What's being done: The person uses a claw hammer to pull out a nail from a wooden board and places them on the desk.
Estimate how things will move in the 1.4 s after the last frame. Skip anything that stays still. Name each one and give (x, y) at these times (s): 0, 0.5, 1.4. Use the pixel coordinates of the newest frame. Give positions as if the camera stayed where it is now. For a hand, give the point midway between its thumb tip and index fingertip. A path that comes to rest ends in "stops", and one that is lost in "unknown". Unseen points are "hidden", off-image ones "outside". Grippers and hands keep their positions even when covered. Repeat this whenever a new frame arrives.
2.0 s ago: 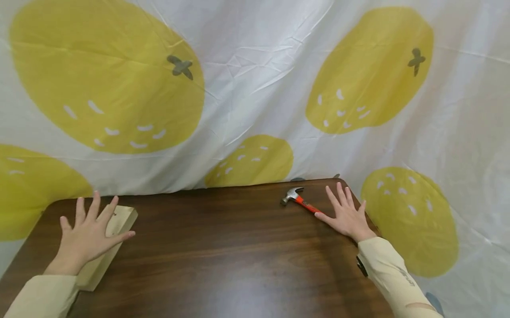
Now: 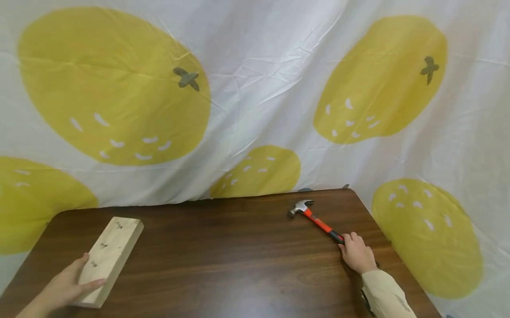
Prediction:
red and black claw hammer: (324, 226) (321, 227) (314, 220)
pale wooden board: (108, 261) (119, 262) (162, 265)
metal nail: (94, 264) (107, 266) (156, 271)
metal nail: (104, 246) (116, 247) (158, 251)
metal nail: (120, 225) (128, 226) (166, 230)
left hand: (108, 259) (119, 264) (164, 271)

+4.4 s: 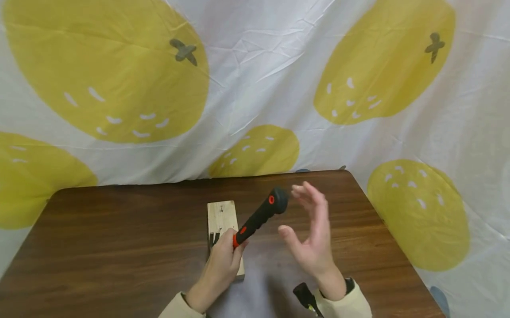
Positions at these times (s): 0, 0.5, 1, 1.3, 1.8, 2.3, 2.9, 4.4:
red and black claw hammer: (243, 233) (253, 239) (241, 235) (235, 227) (226, 223) (224, 215) (225, 216) (243, 236)
pale wooden board: (224, 226) (224, 226) (222, 238) (221, 238) (219, 238) (218, 236) (218, 233) (223, 233)
metal nail: hidden (225, 245) (225, 245) (225, 245) (225, 245) hidden hidden (226, 233)
left hand: (250, 239) (256, 236) (223, 252) (224, 254) (224, 254) (225, 253) (224, 249) (224, 249)

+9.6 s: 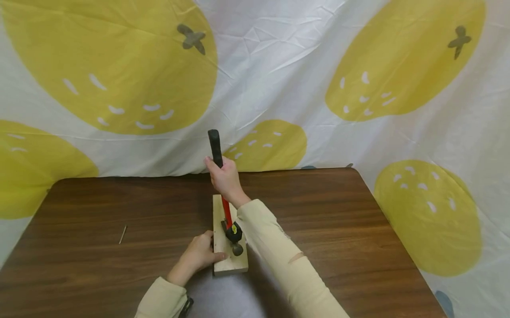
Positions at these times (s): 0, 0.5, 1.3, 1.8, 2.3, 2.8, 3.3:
red and black claw hammer: (225, 201) (224, 198) (230, 225) (240, 221) (252, 223) (255, 226) (260, 229)
metal nail: (223, 222) (223, 219) (223, 215) (227, 213) (229, 213) (222, 217) (167, 216)
left hand: (226, 242) (226, 242) (225, 241) (226, 243) (224, 222) (226, 217) (178, 214)
right hand: (216, 165) (216, 161) (224, 189) (245, 196) (265, 196) stops

